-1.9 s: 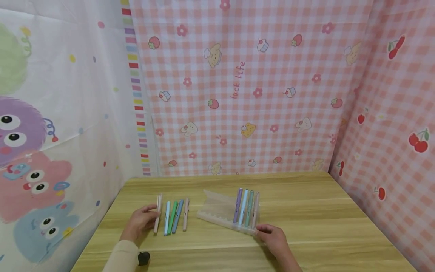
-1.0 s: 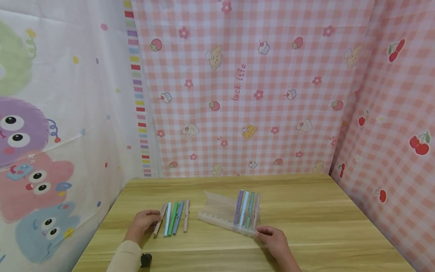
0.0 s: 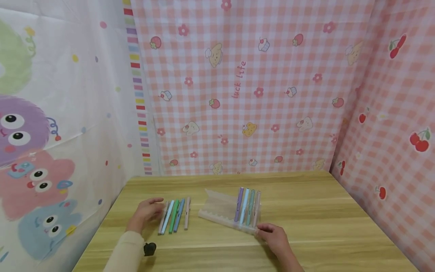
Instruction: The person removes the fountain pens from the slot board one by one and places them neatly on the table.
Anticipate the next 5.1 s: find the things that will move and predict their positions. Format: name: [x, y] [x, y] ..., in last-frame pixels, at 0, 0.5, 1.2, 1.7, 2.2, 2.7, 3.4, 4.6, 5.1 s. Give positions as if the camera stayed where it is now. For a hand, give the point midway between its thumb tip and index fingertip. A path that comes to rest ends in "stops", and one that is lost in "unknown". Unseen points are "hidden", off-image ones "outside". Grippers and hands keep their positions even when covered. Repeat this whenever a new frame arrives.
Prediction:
purple fountain pen: [239, 205] [239, 205] [239, 205] [239, 205] [239, 205] [239, 205] [239, 203] [206, 190] [188, 190]
left hand: [166, 199] [183, 193] [211, 191] [225, 197] [236, 202] [238, 203] [237, 201] [206, 184] [189, 185]

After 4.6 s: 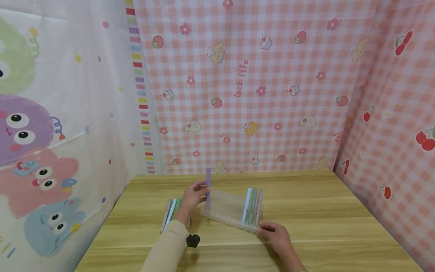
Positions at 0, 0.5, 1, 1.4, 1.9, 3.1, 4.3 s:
purple fountain pen: [208, 189] [190, 189] [168, 194] [161, 201] [158, 210] [160, 216] hidden
left hand: [208, 183] [191, 183] [171, 188] [163, 196] [161, 203] [162, 207] [191, 191]

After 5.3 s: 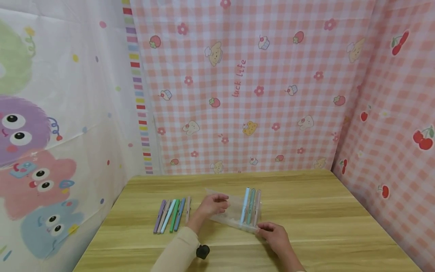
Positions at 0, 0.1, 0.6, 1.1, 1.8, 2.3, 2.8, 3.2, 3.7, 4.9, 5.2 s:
light blue fountain pen: [245, 206] [245, 206] [245, 206] [245, 205] [245, 203] [235, 194] [216, 188] [199, 189] [176, 193] [152, 213] [151, 215]
left hand: [227, 199] [231, 201] [241, 203] [244, 204] [243, 202] [235, 192] [216, 188] [200, 187] [178, 192] [154, 210] [154, 212]

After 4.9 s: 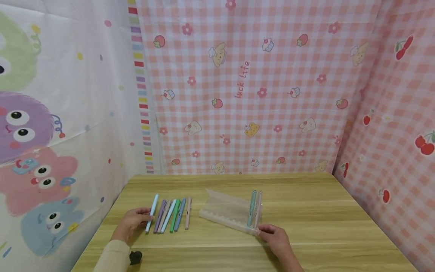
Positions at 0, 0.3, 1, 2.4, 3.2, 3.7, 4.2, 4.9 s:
teal green fountain pen: [251, 208] [251, 208] [251, 208] [251, 208] [252, 207] [248, 200] [217, 189] [174, 194]
left hand: [155, 210] [154, 212] [153, 210] [225, 200] [250, 209] [247, 199] [216, 183] [176, 190]

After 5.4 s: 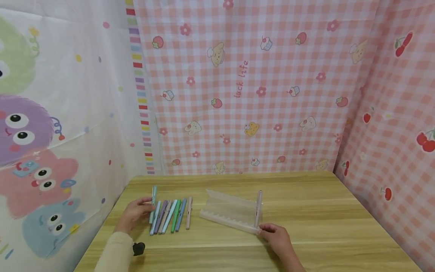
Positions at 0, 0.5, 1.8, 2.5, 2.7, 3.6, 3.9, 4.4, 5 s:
teal green fountain pen: [153, 205] [146, 214] [148, 218] stops
pale pink fountain pen: [258, 208] [258, 208] [258, 208] [258, 208] [258, 208] [258, 208] [258, 208] [258, 208] [256, 198]
left hand: [156, 200] [151, 209] [149, 208] [183, 195] [197, 195] [246, 206] [252, 208] [256, 210] [253, 199]

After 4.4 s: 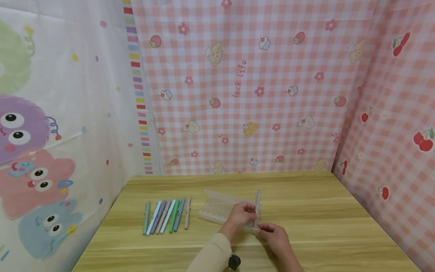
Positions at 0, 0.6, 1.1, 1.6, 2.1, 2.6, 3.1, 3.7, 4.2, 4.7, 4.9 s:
pale pink fountain pen: [257, 208] [255, 198] [239, 191] [228, 186] [214, 183] [197, 182] [183, 186] [162, 193] [146, 200] [136, 212] [135, 214]
left hand: [255, 210] [252, 198] [238, 189] [228, 184] [214, 179] [198, 179] [184, 183] [164, 189] [149, 197] [140, 208] [140, 210]

